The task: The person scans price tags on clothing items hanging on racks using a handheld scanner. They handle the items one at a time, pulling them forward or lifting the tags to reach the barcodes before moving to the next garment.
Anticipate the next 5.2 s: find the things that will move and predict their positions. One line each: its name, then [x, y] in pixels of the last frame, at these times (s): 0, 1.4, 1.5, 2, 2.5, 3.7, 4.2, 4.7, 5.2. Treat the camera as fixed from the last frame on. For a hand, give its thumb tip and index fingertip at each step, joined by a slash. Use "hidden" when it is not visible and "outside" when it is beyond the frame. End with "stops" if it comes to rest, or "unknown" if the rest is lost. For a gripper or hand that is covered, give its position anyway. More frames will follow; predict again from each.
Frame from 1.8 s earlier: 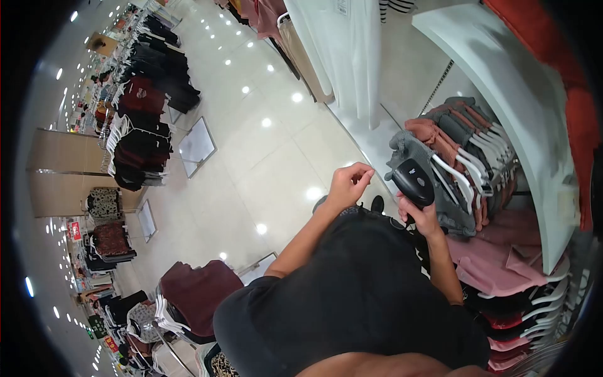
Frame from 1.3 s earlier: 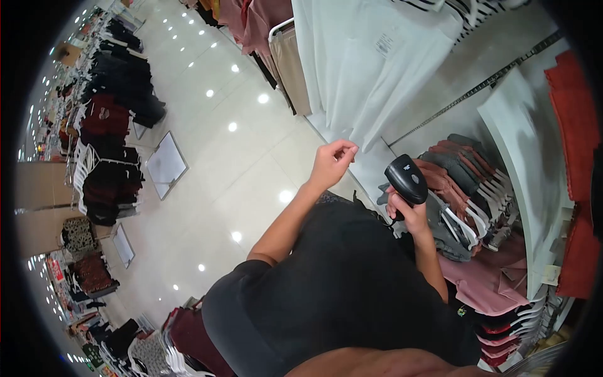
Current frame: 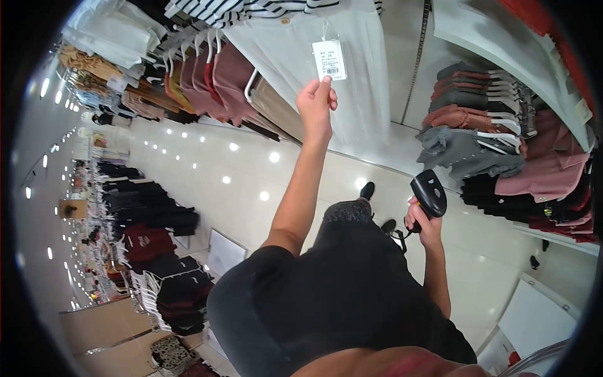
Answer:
black handheld barcode scanner: [427, 195] [374, 121] [371, 112] [368, 91] [377, 99] [366, 106] [361, 98] [360, 123] [391, 170]
white skirt price tag: [330, 59] [349, 45] [349, 45] [347, 44] [351, 50] [339, 58] [337, 55] [335, 61] [338, 47]
left hand: [327, 78]/[333, 86] [323, 78]/[330, 76] [316, 72]/[320, 67] [339, 58]/[345, 57] [341, 66]/[342, 71] [328, 66]/[331, 72] [324, 70]/[328, 70] [324, 74]/[327, 76] [337, 86]/[347, 85]
right hand: [413, 207]/[411, 201] [356, 130]/[358, 126] [353, 124]/[354, 120] [351, 104]/[352, 99] [358, 111]/[359, 104] [347, 117]/[349, 112] [343, 112]/[345, 106] [340, 134]/[344, 135] [369, 180]/[373, 179]

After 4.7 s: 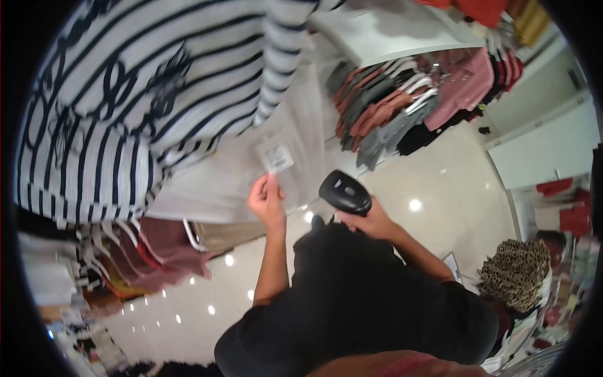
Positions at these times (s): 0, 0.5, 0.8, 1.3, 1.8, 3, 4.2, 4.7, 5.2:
black handheld barcode scanner: [345, 194] [399, 206] [456, 220] [493, 242] [504, 219] [515, 123] [514, 95] [516, 87] [515, 82]
white skirt price tag: [275, 156] [272, 139] [272, 139] [272, 139] [272, 139] hidden hidden hidden hidden
left hand: [272, 176]/[274, 175] [297, 179]/[302, 169] [393, 188]/[395, 183] [467, 206]/[466, 207] [475, 170]/[476, 173] [493, 109]/[493, 111] [499, 90]/[498, 91] [498, 83]/[494, 77] [500, 82]/[496, 79]
right hand: [340, 218]/[341, 215] [393, 229]/[392, 224] [446, 237]/[444, 234] [485, 251]/[483, 247] [498, 224]/[496, 222] [512, 126]/[510, 125] [514, 103]/[510, 96] [517, 92]/[511, 90] [516, 88]/[511, 83]

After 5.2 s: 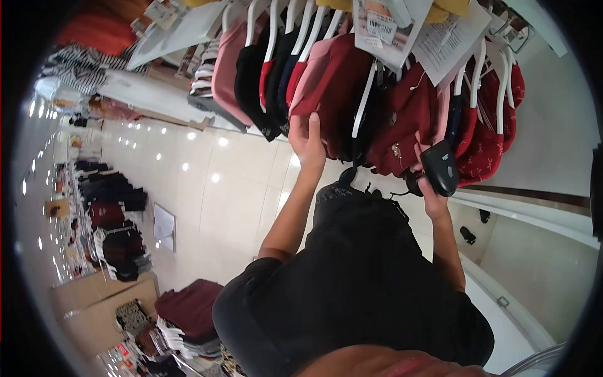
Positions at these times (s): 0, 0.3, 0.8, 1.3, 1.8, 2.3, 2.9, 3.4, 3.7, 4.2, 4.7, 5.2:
black handheld barcode scanner: [438, 170] [442, 167] [438, 167] [404, 160] [401, 144] [421, 130] [432, 128] [437, 129] [436, 130] [402, 128] [419, 121] [418, 118]
pink collared shirt: [309, 80] [307, 80] [319, 91] [335, 103] [335, 103] [335, 103] [335, 85] [327, 83] [323, 83] [317, 90] [310, 85] [322, 82]
dark red shirt: [337, 90] [332, 100] [346, 100] [390, 105] [371, 94] [366, 95] [355, 88] [348, 80] [348, 78] [347, 81] [348, 85] [352, 92]
dark red shirt with emblem: [403, 123] [408, 132] [402, 128] [410, 101] [391, 99] [411, 95] [400, 119] [401, 121] [398, 123] [422, 94] [382, 135] [395, 138]
small shirt barcode tag: hidden hidden hidden hidden hidden hidden hidden hidden [390, 63] [396, 72] [393, 74] [398, 78]
left hand: [314, 114]/[315, 106] [315, 128]/[303, 118] [346, 144]/[316, 113] [383, 158]/[385, 145] [371, 147]/[365, 125] [387, 121]/[383, 108] [397, 64]/[392, 54] [395, 62]/[392, 50] [390, 61]/[390, 46] [395, 79]/[403, 69] [390, 87]/[402, 78] [394, 91]/[406, 81]
right hand: [421, 179]/[420, 160] [424, 179]/[424, 164] [417, 175]/[419, 161] [383, 163]/[390, 153] [378, 152]/[384, 140] [395, 138]/[404, 125] [407, 137]/[414, 126] [413, 138]/[421, 126] [413, 140]/[420, 127] [383, 138]/[394, 124] [404, 137]/[407, 124] [409, 135]/[418, 129]

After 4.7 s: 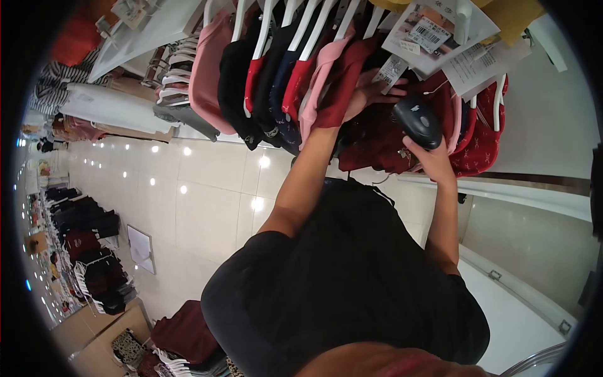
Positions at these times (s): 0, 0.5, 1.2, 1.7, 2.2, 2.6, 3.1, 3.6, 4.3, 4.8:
black handheld barcode scanner: [417, 121] [415, 117] [417, 111] [416, 107] [378, 169] [247, 173] [148, 168] [119, 150] [93, 152] [76, 165]
pink collared shirt: [318, 87] [327, 84] [332, 85] [333, 88] [329, 113] [329, 113] hidden hidden hidden hidden
dark red shirt: [341, 85] [344, 91] [345, 88] [344, 85] [355, 90] [355, 90] hidden hidden hidden hidden
dark red shirt with emblem: [382, 137] [394, 138] [391, 140] [393, 145] [393, 122] [393, 122] hidden hidden hidden hidden
left hand: [389, 87]/[398, 76] [390, 90]/[400, 79] [378, 74]/[394, 79] [381, 80]/[386, 85] [358, 136]/[366, 139] [237, 196]/[242, 199] [156, 226]/[160, 225] [128, 177]/[132, 177] [102, 181]/[104, 180] [81, 186]/[83, 185]
right hand: [404, 137]/[405, 123] [408, 135]/[414, 127] [406, 127]/[408, 121] [407, 122]/[409, 127] [369, 190]/[370, 185] [242, 190]/[242, 186] [151, 182]/[152, 180] [120, 158]/[122, 158] [94, 158]/[96, 157] [78, 171]/[79, 170]

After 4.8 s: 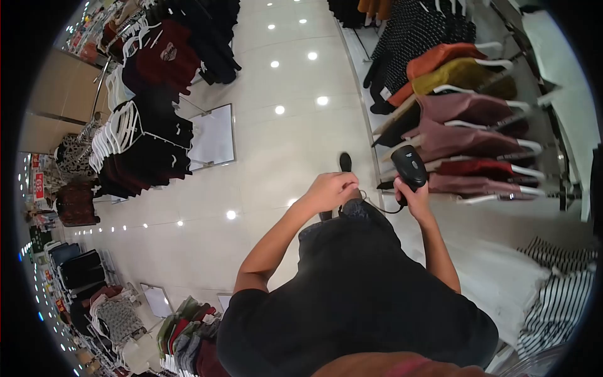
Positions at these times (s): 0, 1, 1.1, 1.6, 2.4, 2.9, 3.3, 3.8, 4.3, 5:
black handheld barcode scanner: [409, 169] [361, 10] [351, 3] outside outside outside outside outside outside outside
left hand: [353, 186]/[354, 184] [307, 32]/[307, 29] [299, 25]/[300, 21] outside outside outside outside outside outside outside
right hand: [396, 180]/[395, 178] [353, 16]/[354, 15] [343, 8]/[344, 8] outside outside outside outside outside outside outside

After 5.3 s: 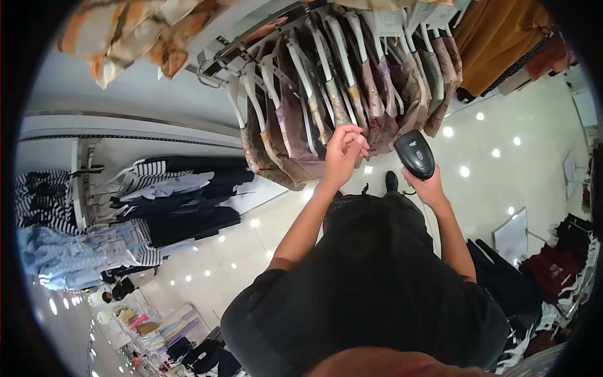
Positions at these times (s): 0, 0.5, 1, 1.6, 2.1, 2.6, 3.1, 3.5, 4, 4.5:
black handheld barcode scanner: [415, 156] [443, 148] [468, 142] [484, 96] [480, 107] [467, 127] [457, 143] [440, 143] [412, 139] [359, 139]
price tag in plastic sleeve: [419, 13] [419, 13] [416, 3] [422, 13] [424, 9] [435, 9] [435, 9] [435, 9] [435, 9] hidden
left hand: [361, 138]/[361, 133] [428, 51]/[407, 27] [439, 38]/[435, 41] [439, 45]/[423, 37] [439, 42]/[422, 30] [404, 64]/[403, 63] [364, 138]/[357, 130] [362, 148]/[351, 140] [305, 165]/[297, 162] [276, 157]/[264, 149]
right hand: [402, 171]/[407, 172] [436, 165]/[440, 159] [457, 161]/[457, 151] [471, 120]/[469, 112] [467, 128]/[467, 120] unknown

